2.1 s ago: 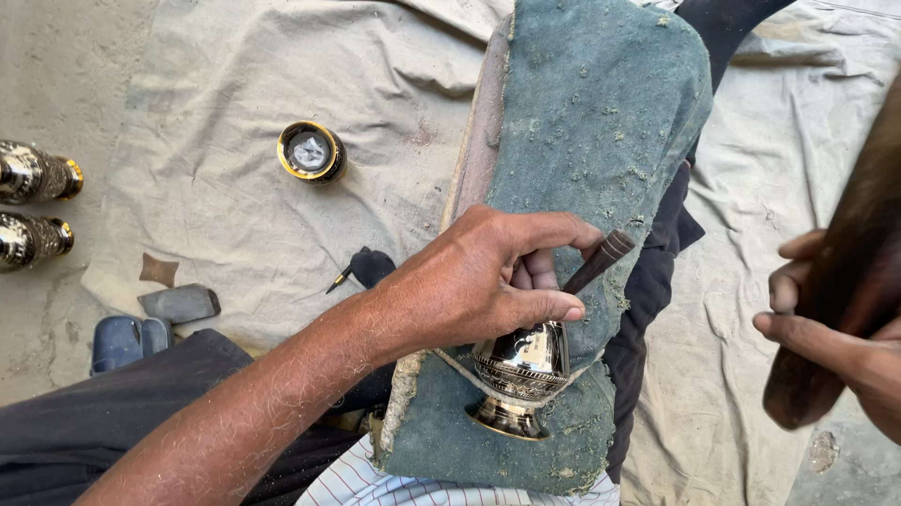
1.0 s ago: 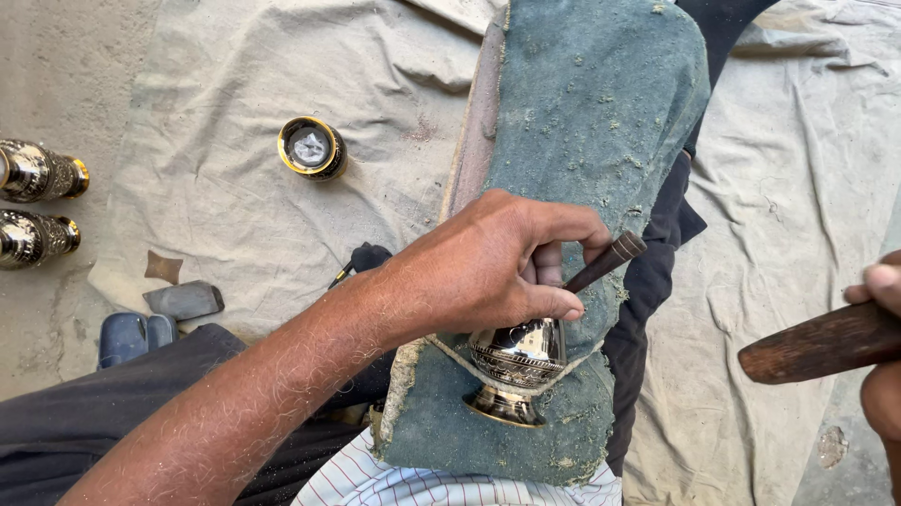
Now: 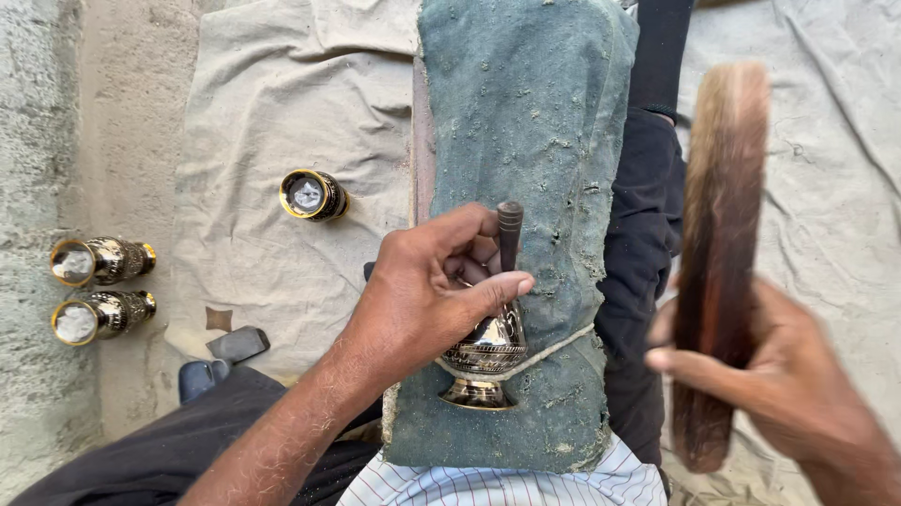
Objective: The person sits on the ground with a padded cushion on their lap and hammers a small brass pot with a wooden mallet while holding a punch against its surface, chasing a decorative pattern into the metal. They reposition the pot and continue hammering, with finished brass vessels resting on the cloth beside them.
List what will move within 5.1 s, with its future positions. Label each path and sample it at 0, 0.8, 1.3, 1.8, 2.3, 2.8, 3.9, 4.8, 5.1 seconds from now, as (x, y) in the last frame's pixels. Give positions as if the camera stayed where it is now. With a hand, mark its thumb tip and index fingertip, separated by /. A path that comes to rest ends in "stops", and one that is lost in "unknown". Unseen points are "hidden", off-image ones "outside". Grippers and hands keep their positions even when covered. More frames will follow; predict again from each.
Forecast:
wooden mallet stick: (718, 260) (630, 152) (638, 200) (597, 193) (578, 139) (610, 117) (665, 118) (728, 148) (564, 311)
dark metal punch: (508, 242) (482, 248) (483, 252) (478, 248) (478, 245) (484, 247) (480, 251) (437, 246) (451, 219)
left hand: (524, 286)/(499, 265) (511, 280)/(479, 276) (509, 279)/(480, 276) (501, 276)/(479, 260) (500, 275)/(480, 253) (500, 277)/(489, 252) (503, 282)/(484, 268) (484, 258)/(465, 249) (474, 227)/(460, 216)
right hand: (660, 358)/(677, 302) (709, 217)/(675, 142) (710, 198)/(668, 137) (686, 226)/(640, 141) (673, 212)/(627, 143) (665, 216)/(627, 142) (704, 215)/(715, 176) (677, 275)/(687, 216) (540, 402)/(540, 328)

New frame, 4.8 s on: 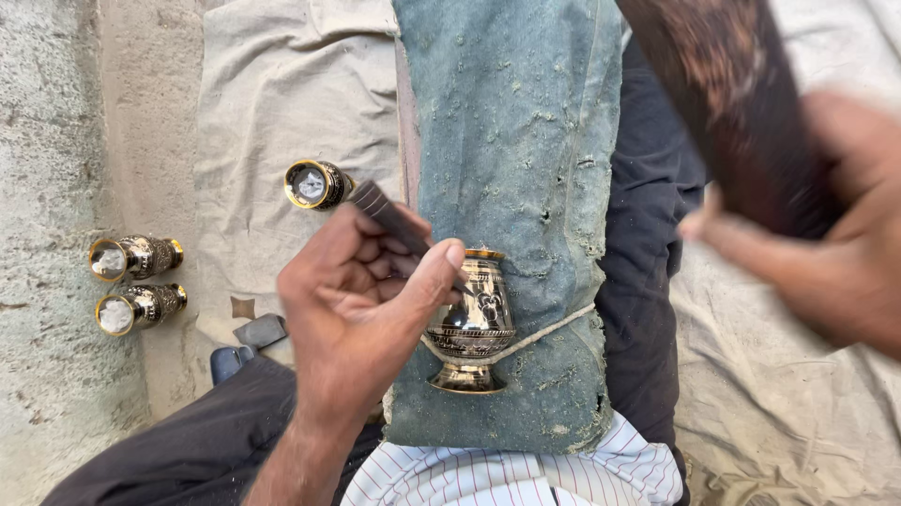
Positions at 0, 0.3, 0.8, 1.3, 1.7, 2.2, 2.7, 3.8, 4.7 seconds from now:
wooden mallet stick: (732, 105) (556, 291) (589, 294) (749, 209) (746, 100) (604, 106) (605, 160) (550, 157) (593, 160)
dark metal punch: (404, 232) (430, 201) (436, 201) (470, 223) (453, 226) stops
left hand: (453, 242)/(434, 233) (452, 209)/(441, 198) (455, 213)/(447, 198) (482, 264)/(474, 230) (486, 258)/(447, 249) (483, 258)/(450, 256) (478, 256)/(450, 251) (474, 257)/(465, 229) (474, 259)/(462, 243)
right hand: (678, 250)/(689, 184) (530, 384)/(534, 309) (545, 392)/(560, 324) (689, 347)/(729, 258) (716, 226)/(739, 143) (716, 140)/(663, 54) (699, 166)/(638, 87) (640, 183)/(577, 83) (673, 179)/(644, 117)

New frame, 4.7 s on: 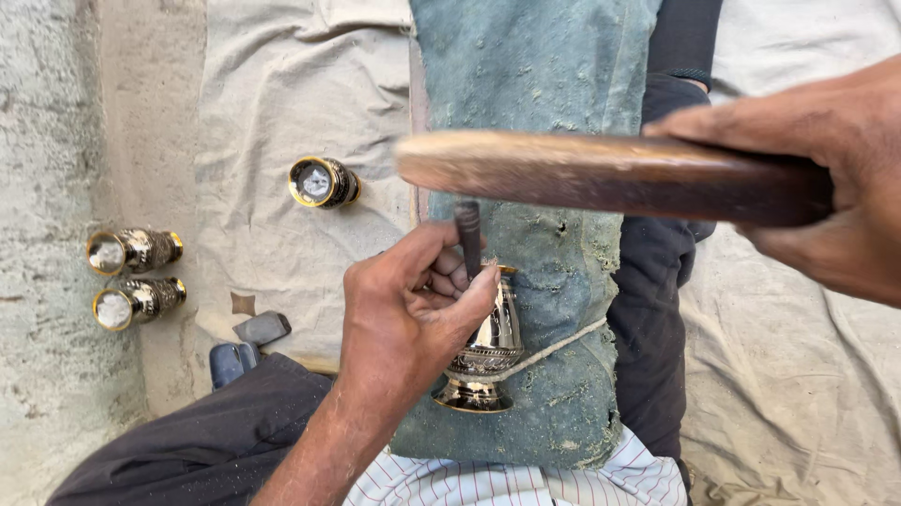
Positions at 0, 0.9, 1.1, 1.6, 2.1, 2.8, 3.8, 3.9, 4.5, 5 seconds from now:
wooden mallet stick: (615, 174) (627, 168) (652, 91) (664, 287) (832, 290) (803, 302) (869, 306) (760, 293) (822, 255) (830, 235)
dark metal punch: (470, 242) (467, 250) (415, 246) (446, 217) (564, 253) (589, 280) (584, 260) (585, 259) (576, 248) (570, 243)
left hand: (490, 275)/(478, 258) (487, 277)/(465, 281) (466, 256)/(445, 237) (469, 229)/(467, 204) (542, 309)/(577, 232) (545, 324)/(598, 264) (550, 305)/(591, 240) (545, 304)/(585, 244) (545, 299)/(587, 235) (541, 295)/(581, 224)
right hand: (699, 198)/(672, 133) (742, 192)/(693, 114) (728, 231)/(726, 148) (590, 420)/(605, 341) (706, 381)/(743, 333) (735, 369)/(740, 329) (754, 357)/(773, 306) (752, 368)/(761, 319) (774, 349)/(785, 284) (793, 309)/(804, 261)

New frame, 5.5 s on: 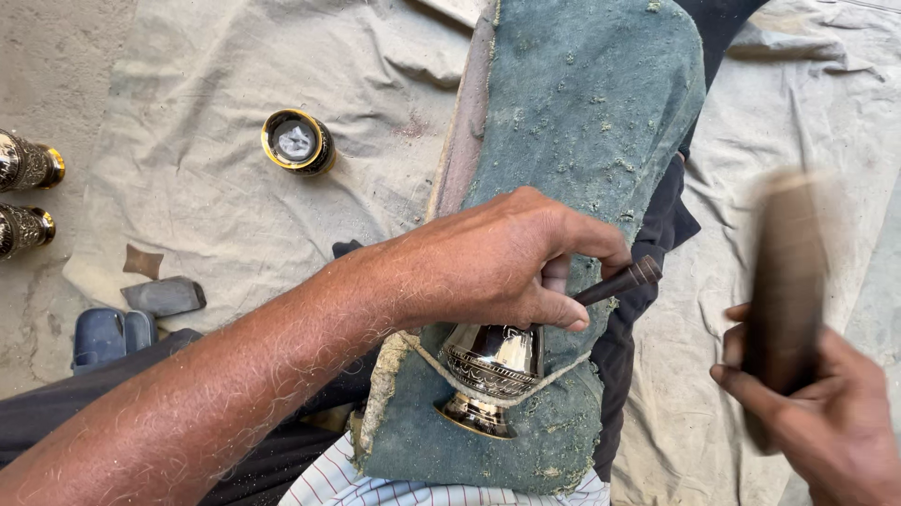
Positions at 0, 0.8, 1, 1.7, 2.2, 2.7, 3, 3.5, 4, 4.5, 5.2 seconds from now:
wooden mallet stick: (783, 302) (813, 332) (816, 349) (710, 362) (715, 398) (619, 377) (617, 374) (826, 310) (689, 162) (728, 113) (681, 99)
dark metal punch: (615, 284) (612, 285) (616, 292) (612, 227) (495, 222) (529, 240) (506, 231) (524, 254) (526, 245) (513, 243) (507, 242)
left hand: (577, 329)/(623, 260) (578, 333)/(619, 271) (583, 339)/(629, 272) (592, 291)/(623, 229) (522, 235)/(505, 189) (551, 263)/(543, 217) (525, 251)/(516, 213) (533, 301)/(523, 263) (530, 299)/(515, 228) (526, 295)/(509, 234) (523, 289)/(511, 236)
right hand: (727, 382)/(737, 332) (720, 372)/(747, 326) (727, 370)/(755, 329) (643, 423)/(656, 380) (575, 462)/(598, 396) (558, 448)/(569, 389) (559, 446)/(568, 374) (717, 403)/(750, 351) (724, 266)/(730, 177) (731, 243)/(713, 156) (737, 210)/(715, 115)

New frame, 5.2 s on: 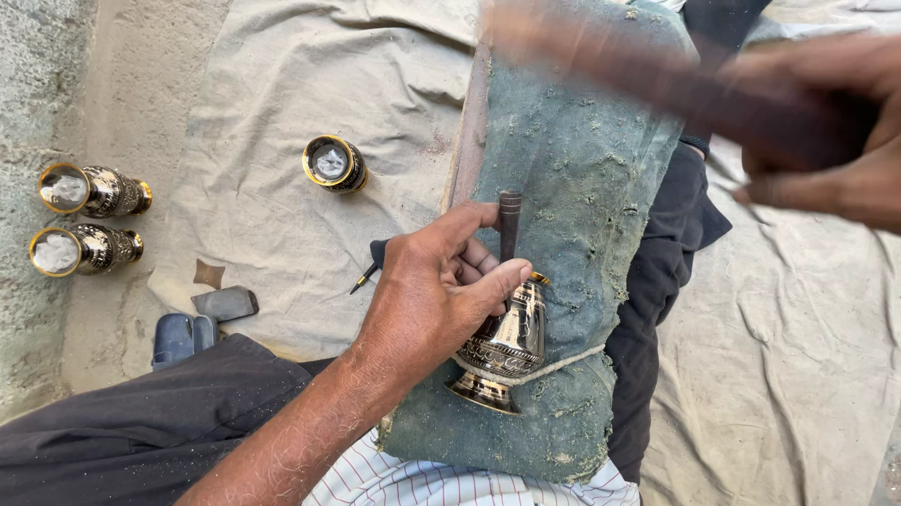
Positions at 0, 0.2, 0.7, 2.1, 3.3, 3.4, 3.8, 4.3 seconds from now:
wooden mallet stick: (676, 91) (689, 69) (635, 90) (607, 146) (790, 187) (812, 222) (731, 326) (701, 326)
dark metal punch: (508, 232) (505, 232) (501, 230) (491, 236) (540, 231) (571, 252) (602, 289) (603, 289)
left hand: (524, 273)/(513, 227) (519, 273)/(506, 226) (517, 271)/(504, 224) (507, 272)/(493, 236) (547, 279)/(546, 237) (560, 297)/(572, 237) (572, 327)/(612, 272) (568, 330)/(618, 273)
right hand: (745, 193)/(710, 103) (738, 190)/(700, 108) (725, 180)/(691, 106) (695, 191)/(676, 133) (723, 225)/(755, 152) (710, 293)/(736, 240) (671, 392)/(686, 358) (692, 391)/(701, 355)

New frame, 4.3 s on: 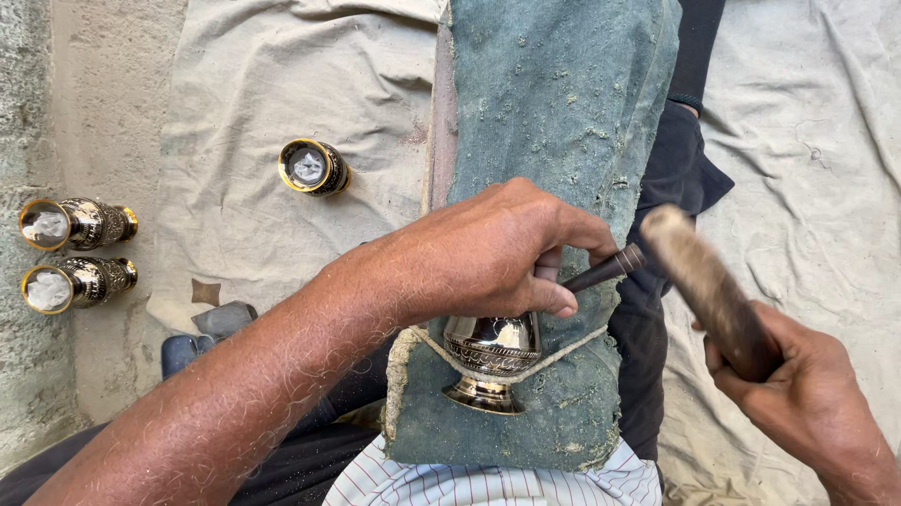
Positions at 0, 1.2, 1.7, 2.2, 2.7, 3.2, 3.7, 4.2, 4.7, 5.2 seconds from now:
wooden mallet stick: (711, 292) (710, 262) (740, 227) (841, 194) (844, 176) (841, 186) (758, 220) (794, 180) (845, 283) outside
dark metal punch: (600, 271) (593, 249) (588, 239) (588, 233) (585, 231) (584, 231) (584, 235) (579, 232) (582, 236) (477, 231)
left hand: (567, 318)/(615, 252) (568, 301)/(603, 227) (570, 293)/(595, 222) (572, 286)/(596, 209) (568, 285)/(593, 212) (565, 284)/(592, 208) (564, 285)/(590, 209) (562, 288)/(575, 232) (564, 294)/(578, 232) (505, 268)/(486, 248)
right hand: (706, 360)/(713, 322) (721, 329)/(735, 293) (729, 317)/(741, 275) (760, 269)/(763, 229) (769, 255)/(773, 218) (767, 294)/(773, 247) (778, 303)/(777, 251) (773, 292)/(798, 239) (802, 251)/(865, 191) (807, 232)/(843, 163)

